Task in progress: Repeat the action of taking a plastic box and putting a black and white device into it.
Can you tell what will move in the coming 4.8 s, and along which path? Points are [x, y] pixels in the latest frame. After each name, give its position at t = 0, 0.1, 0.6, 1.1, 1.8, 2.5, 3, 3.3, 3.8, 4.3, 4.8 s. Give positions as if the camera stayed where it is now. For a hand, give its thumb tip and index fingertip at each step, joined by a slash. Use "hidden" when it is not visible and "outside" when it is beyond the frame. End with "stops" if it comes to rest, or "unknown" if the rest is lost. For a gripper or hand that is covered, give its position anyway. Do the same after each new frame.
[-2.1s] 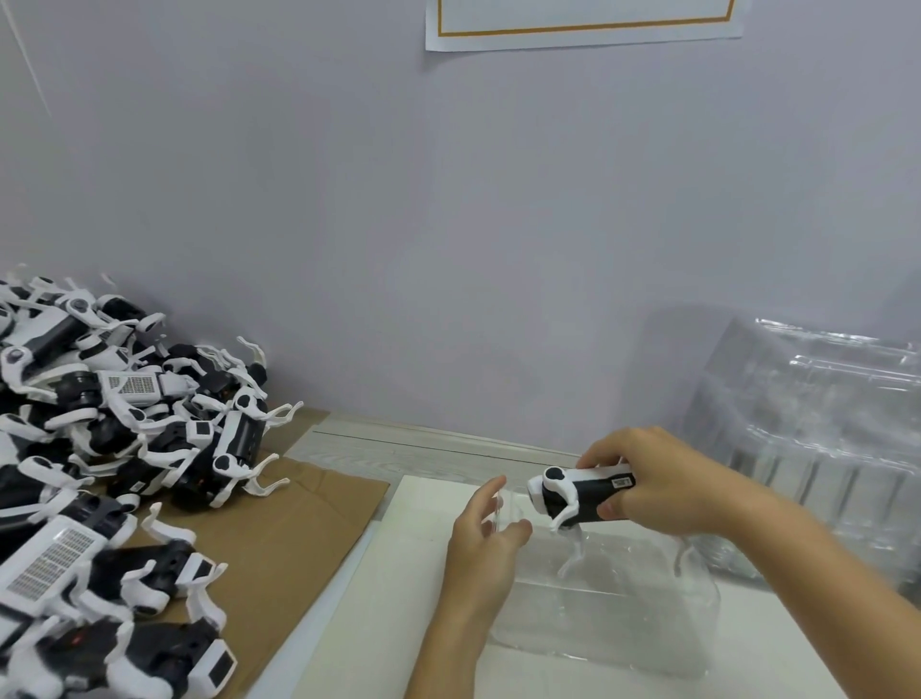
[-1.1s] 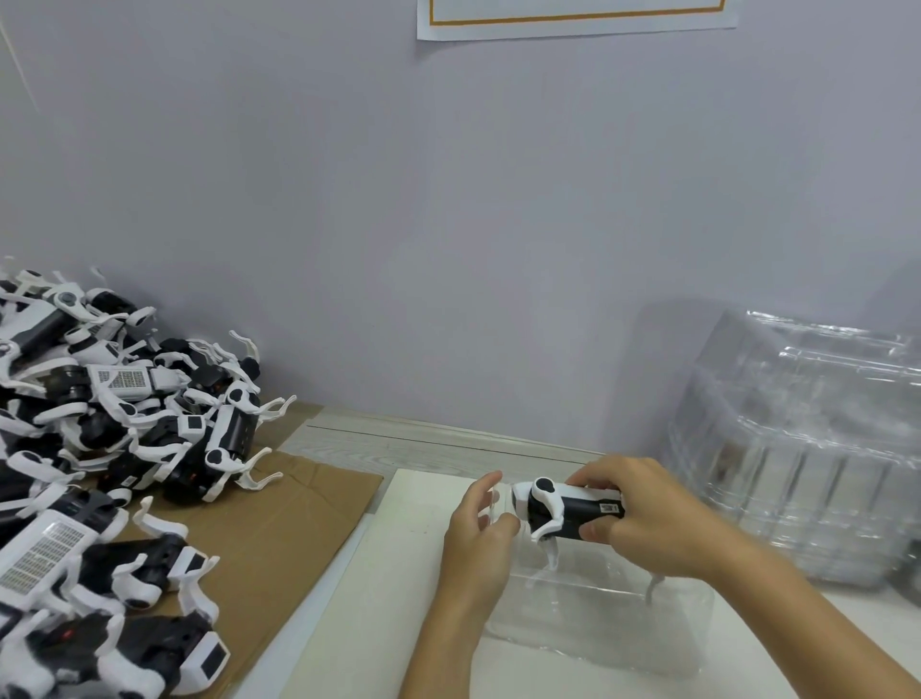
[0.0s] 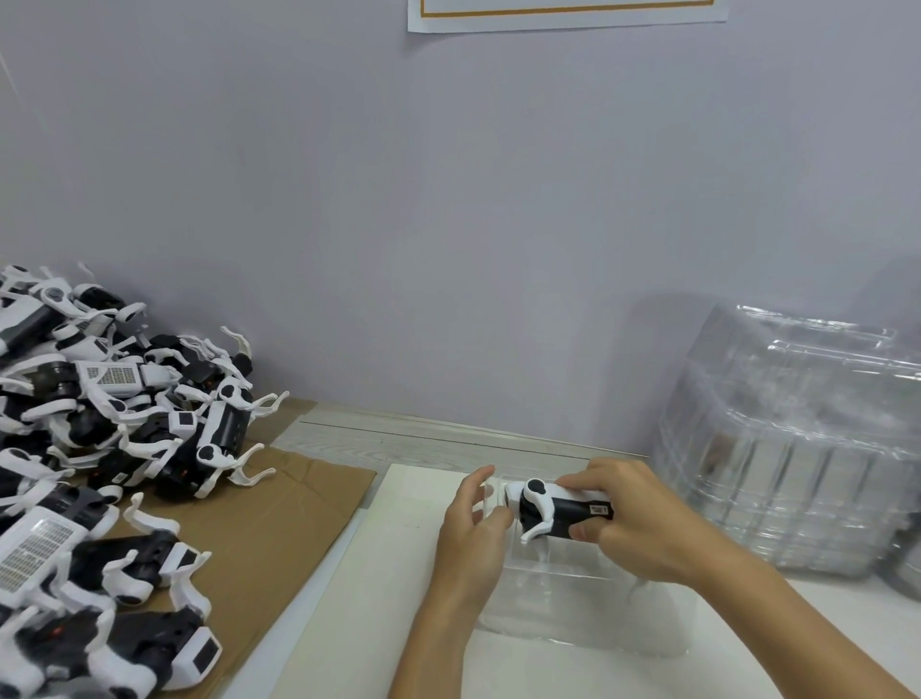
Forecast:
black and white robot dog toy: [567, 512] [563, 512] [567, 519] [576, 524] [573, 521] [565, 526] [573, 531] [581, 534] stops
left hand: [506, 509]/[504, 458] [507, 502]/[502, 457] [507, 502]/[502, 457] [507, 502]/[502, 457] [506, 504]/[503, 457] [507, 507]/[506, 457] [508, 505]/[507, 460] [509, 505]/[506, 462] [512, 504]/[506, 462] [543, 496]/[501, 469] [537, 494]/[506, 470]
right hand: [569, 524]/[560, 525] [564, 525]/[561, 525] [574, 533]/[552, 486] [607, 520]/[599, 489] [567, 494]/[562, 470] [522, 522]/[539, 528] [547, 522]/[554, 542] [621, 510]/[614, 504] [617, 516]/[617, 511] [622, 511]/[630, 479] [618, 511]/[652, 479]

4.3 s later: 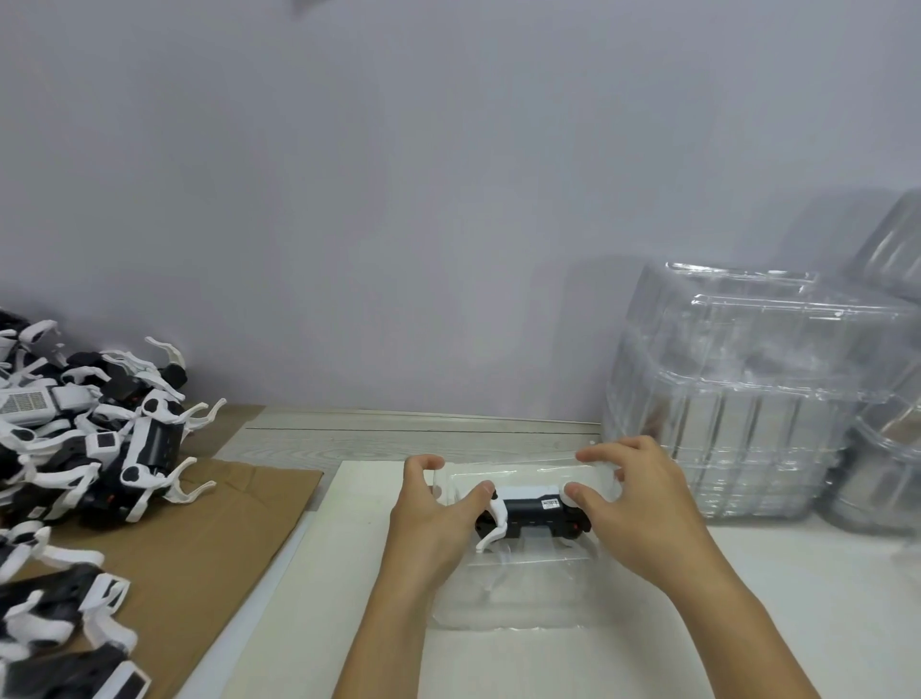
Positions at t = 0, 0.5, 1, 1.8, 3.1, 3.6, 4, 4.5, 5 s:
black and white robot dog toy: [530, 515] [529, 513] [512, 472] [507, 519] [440, 421] [454, 440] [465, 456] [481, 477] [557, 551]
clear plastic box: [525, 548] [523, 544] [511, 492] [509, 552] [433, 447] [453, 466] [470, 482] [493, 503] [550, 596]
left hand: [487, 476]/[446, 453] [482, 475]/[451, 454] [469, 450]/[433, 407] [554, 531]/[524, 455] [333, 409]/[421, 401] unknown
right hand: [566, 481]/[574, 448] [564, 482]/[598, 446] [566, 459]/[582, 421] [549, 480]/[560, 454] [599, 431]/[563, 439] [511, 458]/[538, 409] [526, 447]/[544, 415] [630, 341]/[586, 334] [567, 357]/[537, 339]

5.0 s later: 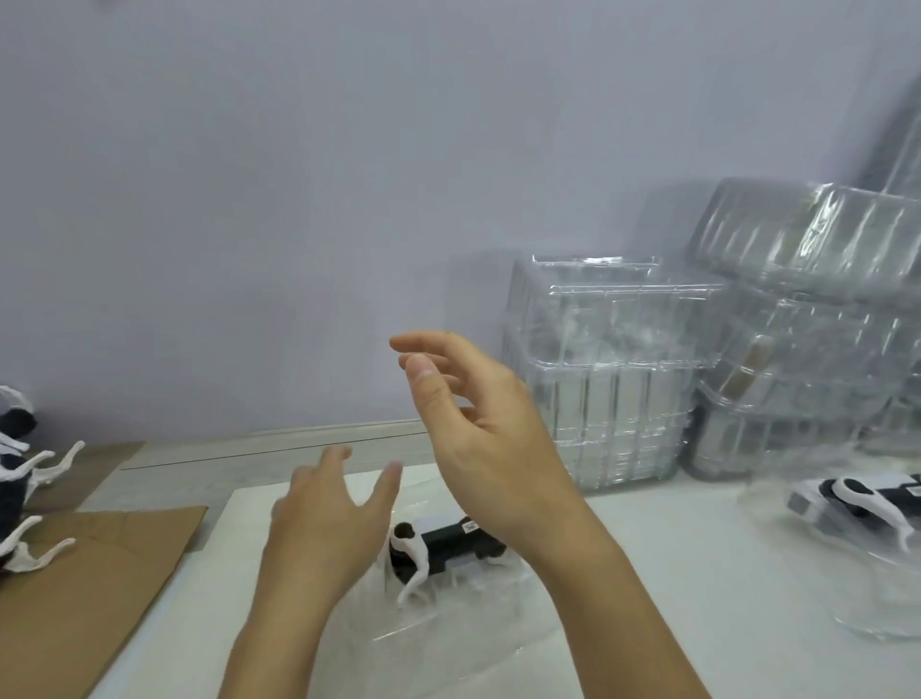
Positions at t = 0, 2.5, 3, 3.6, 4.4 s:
clear plastic box: [610, 313] [610, 313] [619, 313] [618, 309] [566, 171]
left hand: [398, 462]/[360, 445] [481, 367]/[497, 373] [607, 295]/[599, 289] [609, 296]/[586, 278] [517, 169]/[511, 170]
right hand: [409, 360]/[382, 345] [616, 368]/[593, 346] [595, 360]/[584, 357] [588, 364]/[582, 355] [590, 368]/[580, 373]

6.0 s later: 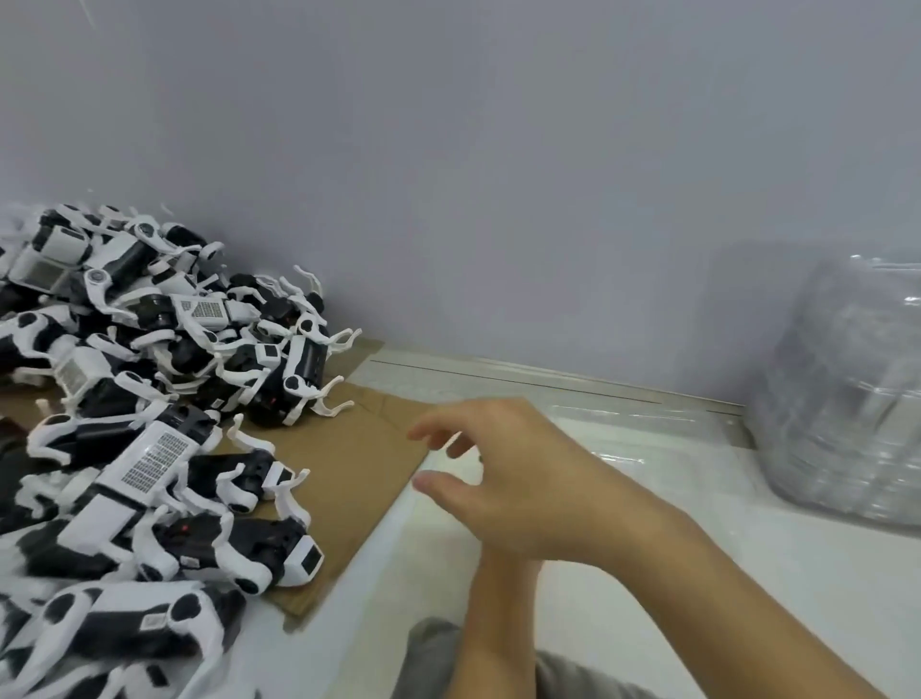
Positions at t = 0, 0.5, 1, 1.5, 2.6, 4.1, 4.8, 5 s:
clear plastic box: hidden hidden [618, 493] [668, 542] [668, 542] [654, 547] stops
black and white robot dog toy: [227, 545] [214, 550] [490, 377] [775, 419] [699, 355] [670, 438] [645, 462] [642, 466]
right hand: [410, 472]/[398, 429] [283, 563]/[294, 533] [551, 321]/[584, 309] [827, 361]/[832, 332] [672, 391]/[670, 381] [701, 452]/[683, 452] [667, 476]/[645, 455] [665, 477]/[634, 460]

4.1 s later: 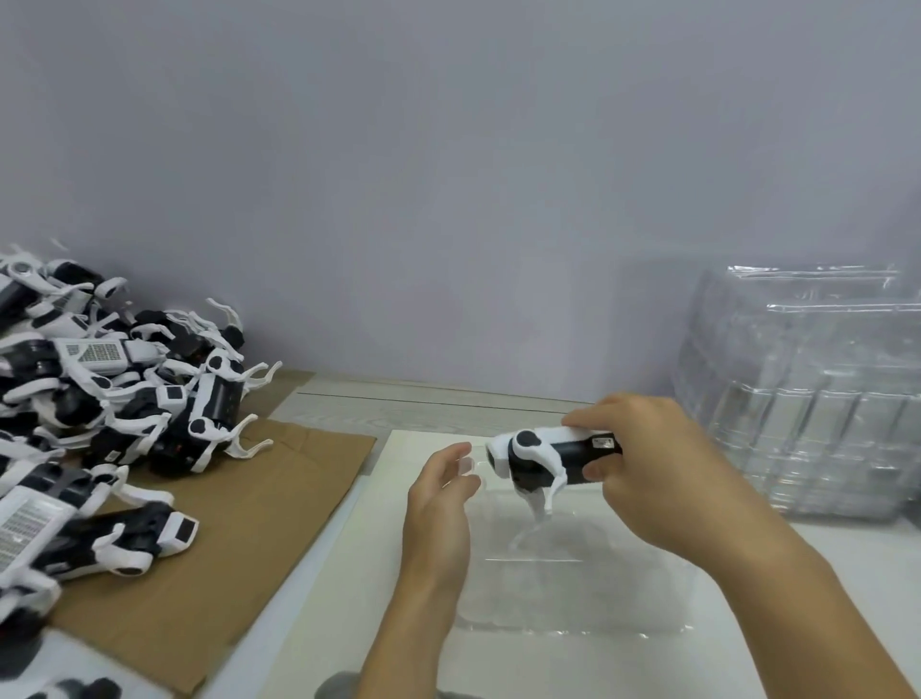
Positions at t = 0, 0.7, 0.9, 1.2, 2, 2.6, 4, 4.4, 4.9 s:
black and white robot dog toy: [561, 455] [548, 479] [545, 483] [544, 486] [545, 490] [549, 503] stops
right hand: [605, 463]/[587, 465] [579, 489]/[560, 469] [578, 490]/[550, 476] [577, 490]/[547, 473] [554, 474]/[494, 459] [567, 494]/[536, 503] [593, 493]/[609, 493] [576, 501]/[579, 466] [507, 532]/[497, 473]

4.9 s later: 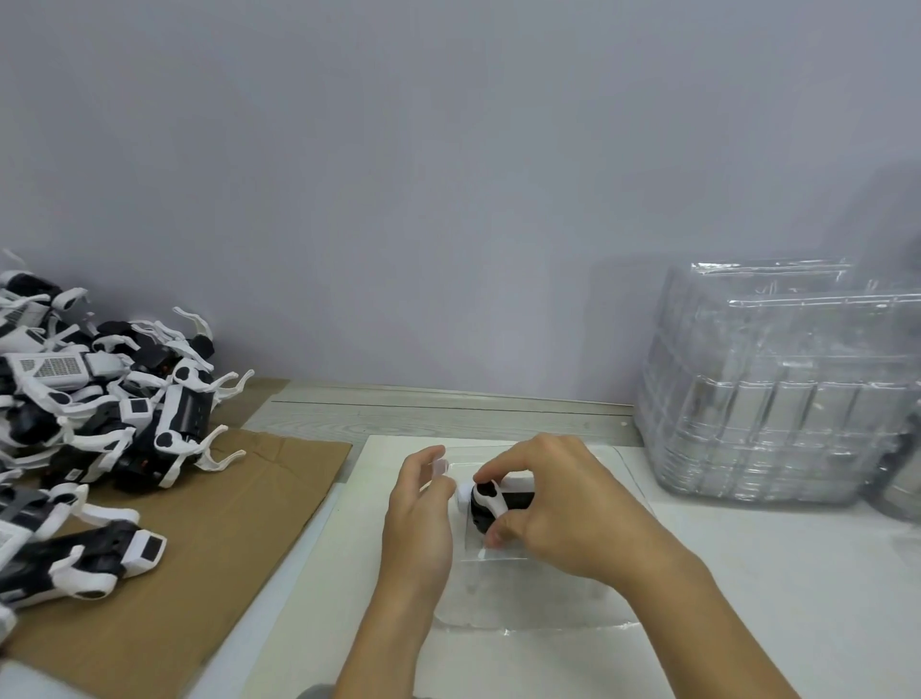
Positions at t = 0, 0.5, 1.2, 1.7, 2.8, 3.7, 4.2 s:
clear plastic box: [540, 548] [541, 544] [545, 549] [546, 550] [546, 527] [551, 482] [559, 453]
black and white robot dog toy: [530, 504] [536, 503] [538, 502] [537, 501] [535, 494] [549, 464] [550, 428]
left hand: [445, 474]/[451, 442] [457, 471]/[462, 428] [527, 491]/[503, 477] [530, 484]/[519, 477] [469, 474]/[460, 429] [569, 551]/[556, 449] [589, 539]/[543, 432]
right hand: [482, 534]/[472, 475] [570, 490]/[583, 458] [568, 491]/[592, 489] [539, 487]/[547, 471] [589, 449]/[590, 416] [619, 413]/[602, 402] [589, 426]/[608, 373]

